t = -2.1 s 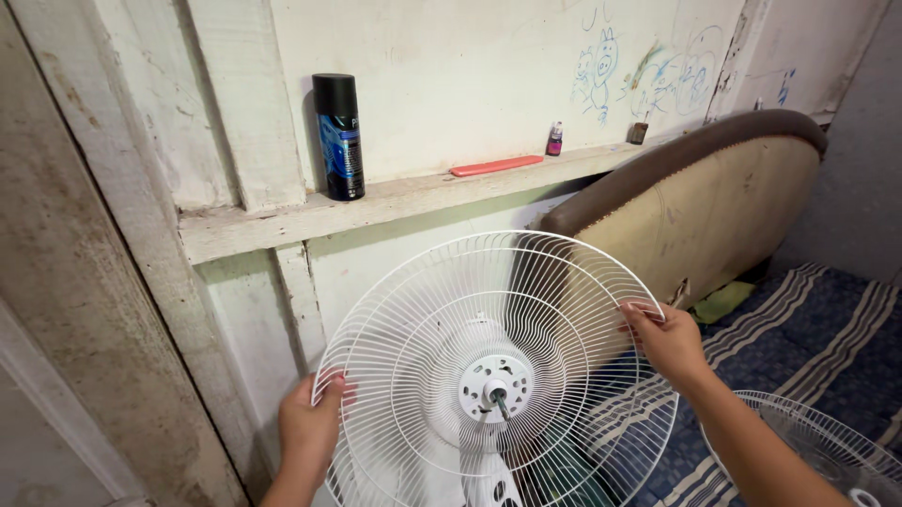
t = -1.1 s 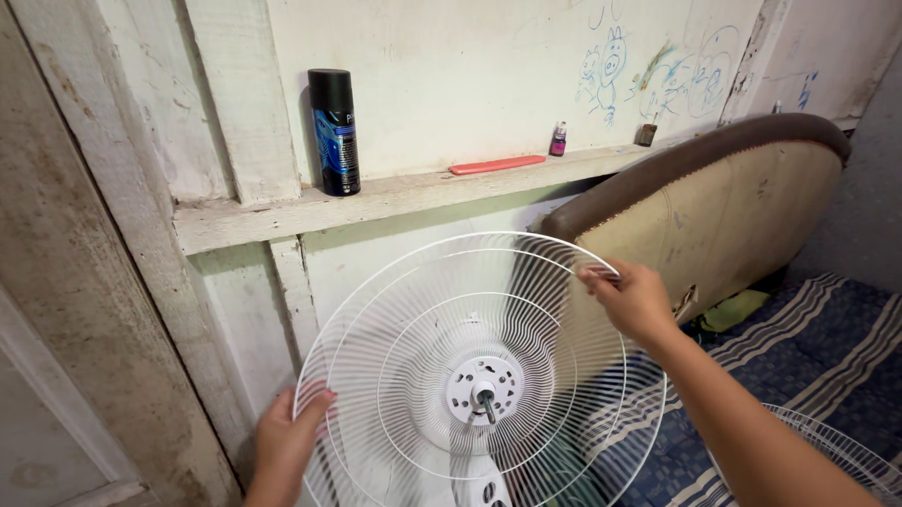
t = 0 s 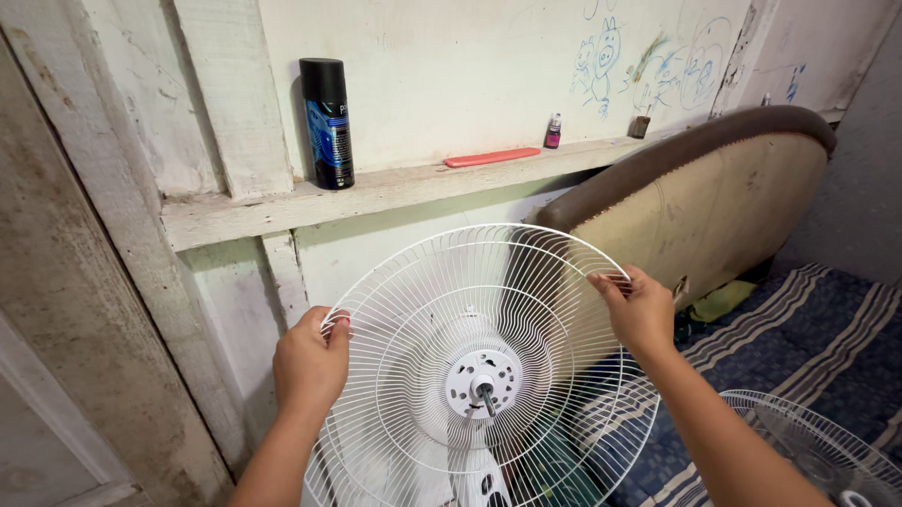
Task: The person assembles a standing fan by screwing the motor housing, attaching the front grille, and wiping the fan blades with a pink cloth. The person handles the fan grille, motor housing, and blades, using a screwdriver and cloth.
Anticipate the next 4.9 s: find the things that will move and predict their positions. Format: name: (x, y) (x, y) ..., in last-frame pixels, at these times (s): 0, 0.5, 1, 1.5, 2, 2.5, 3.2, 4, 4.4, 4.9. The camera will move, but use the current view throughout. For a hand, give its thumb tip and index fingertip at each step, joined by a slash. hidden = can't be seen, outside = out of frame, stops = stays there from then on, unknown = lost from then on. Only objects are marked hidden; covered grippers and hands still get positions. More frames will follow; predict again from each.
left hand: (345, 320)/(341, 317) (344, 326)/(337, 322) (345, 330)/(338, 328) (343, 333)/(337, 332) (345, 349)/(334, 349) (340, 354)/(332, 350) (342, 349)/(334, 354) (414, 416)/(449, 374) (412, 416)/(452, 366) (452, 413)/(461, 361)
right hand: (593, 278)/(603, 279) (622, 319)/(624, 322) (626, 346)/(625, 359) (624, 363)/(621, 374) (610, 403)/(604, 423) (610, 388)/(643, 385) (619, 358)/(624, 370) (619, 360)/(625, 374) (620, 362)/(627, 379) (628, 367)/(635, 389)

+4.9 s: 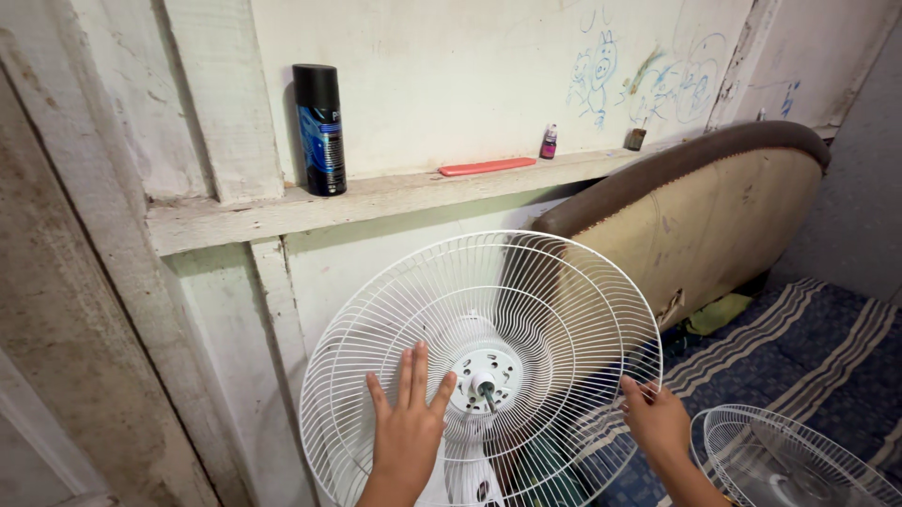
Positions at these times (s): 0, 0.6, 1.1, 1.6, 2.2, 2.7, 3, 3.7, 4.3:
left hand: (446, 423)/(456, 370) (460, 437)/(452, 386) (453, 428)/(447, 382) (461, 445)/(451, 391) (461, 490)/(462, 448) (515, 487)/(515, 475) (621, 503)/(619, 491) (779, 467)/(775, 465) (752, 481)/(749, 485)
right hand: (624, 379)/(630, 401) (567, 391)/(597, 368) (484, 412)/(491, 386) (491, 426)/(492, 392) (515, 456)/(510, 427) outside outside outside outside

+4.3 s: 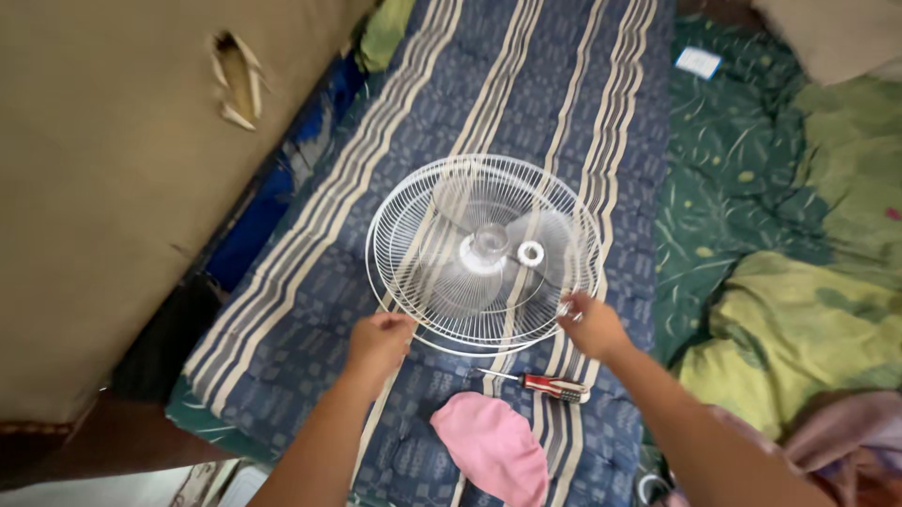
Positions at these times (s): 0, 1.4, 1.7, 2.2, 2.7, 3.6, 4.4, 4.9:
white plastic lock nut ring: (530, 253) (468, 363) (499, 355) (563, 338) (594, 378) hidden (283, 455) (324, 456)
pink cloth: (492, 446) (526, 415) (547, 366) (677, 434) (666, 429) outside outside outside
left hand: (414, 325)/(415, 328) (458, 330)/(498, 336) (518, 330)/(561, 335) (559, 328)/(602, 342) (596, 379)/(594, 310) (461, 421)/(498, 407) (170, 473)/(254, 498) (231, 458)/(334, 437)
right hand: (560, 321)/(568, 302) (529, 414)/(530, 398) (550, 361)/(558, 315) (705, 351)/(681, 324) (686, 416)/(665, 375) outside outside outside

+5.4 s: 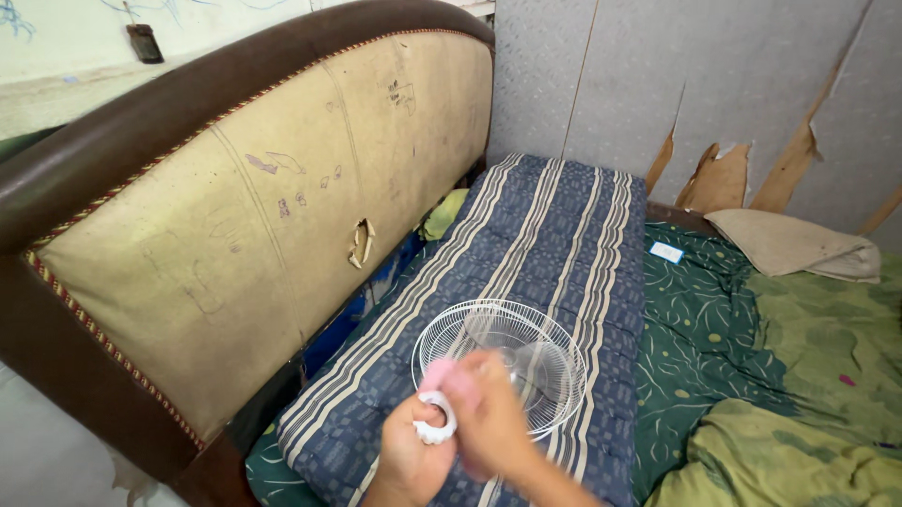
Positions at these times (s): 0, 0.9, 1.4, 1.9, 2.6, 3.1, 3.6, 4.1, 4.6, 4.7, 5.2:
white plastic lock nut ring: (434, 418) (411, 461) (363, 489) outside outside outside outside outside outside outside outside
pink cloth: (451, 383) (500, 476) outside stops
left hand: (430, 406)/(455, 368) (406, 431)/(412, 436) (323, 442)/(349, 450) outside outside outside outside outside outside outside outside
right hand: (465, 387)/(462, 371) (508, 484)/(495, 468) (400, 469)/(381, 437) outside outside outside outside outside outside outside outside

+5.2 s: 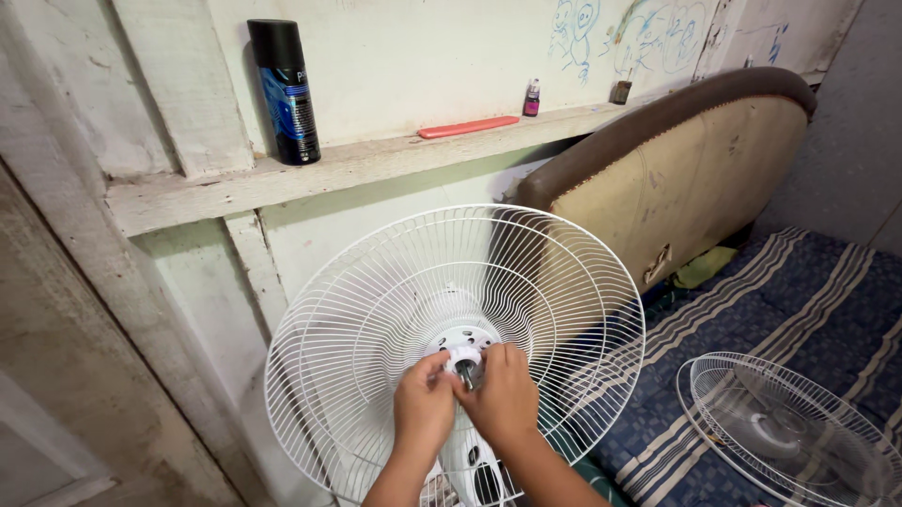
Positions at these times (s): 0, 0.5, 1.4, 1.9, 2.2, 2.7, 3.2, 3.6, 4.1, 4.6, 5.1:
white wire rear fan grille: (458, 352) (458, 352) (421, 347) (434, 365) (434, 359) (436, 363) (434, 363) (430, 364) stops
white plastic lock nut ring: (464, 363) (465, 367) (484, 353) (493, 368) (491, 364) (488, 359) (494, 365) stops
left hand: (442, 379)/(447, 358) (440, 382)/(443, 372) (392, 263)/(398, 214) (404, 239)/(424, 229) (404, 241)/(426, 232) (402, 241)/(425, 231) (400, 243)/(423, 234) (397, 244)/(420, 234) (398, 248)/(421, 242) (397, 248)/(420, 240) (390, 252)/(414, 244)
right hand: (450, 381)/(485, 355) (459, 389)/(486, 348) (464, 350)/(506, 358) (477, 354)/(511, 380) (491, 351)/(503, 394) (472, 351)/(512, 362) (475, 354)/(504, 383) (474, 355)/(515, 372) (481, 357)/(516, 364) (492, 353)/(494, 375) (508, 350)/(501, 382)

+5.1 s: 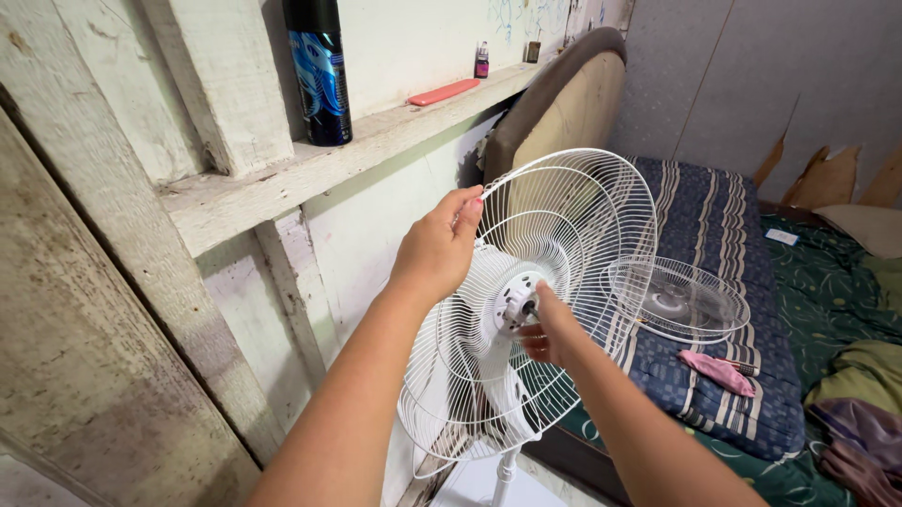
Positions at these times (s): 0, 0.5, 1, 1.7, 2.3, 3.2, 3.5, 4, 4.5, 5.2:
white wire rear fan grille: (524, 301) (527, 302) (525, 301) (523, 301) (524, 299) (523, 301) (526, 299) (525, 298) (525, 293) (554, 290)
left hand: (477, 205)/(478, 198) (488, 200)/(485, 190) (436, 262)/(446, 222) (431, 263)/(444, 221) (428, 260)/(443, 220) (429, 260)/(443, 220) (430, 260)/(444, 219) (436, 260)/(447, 219) (479, 300)/(493, 273) (419, 286)/(409, 268)
right hand: (536, 284)/(534, 315) (532, 286)/(516, 311) (525, 289)/(525, 311) (533, 289)/(511, 307) (531, 285)/(516, 311) (523, 288)/(528, 307) (511, 306)/(537, 295) (519, 290)/(536, 298) (560, 306)/(559, 311) (630, 215)/(630, 214)

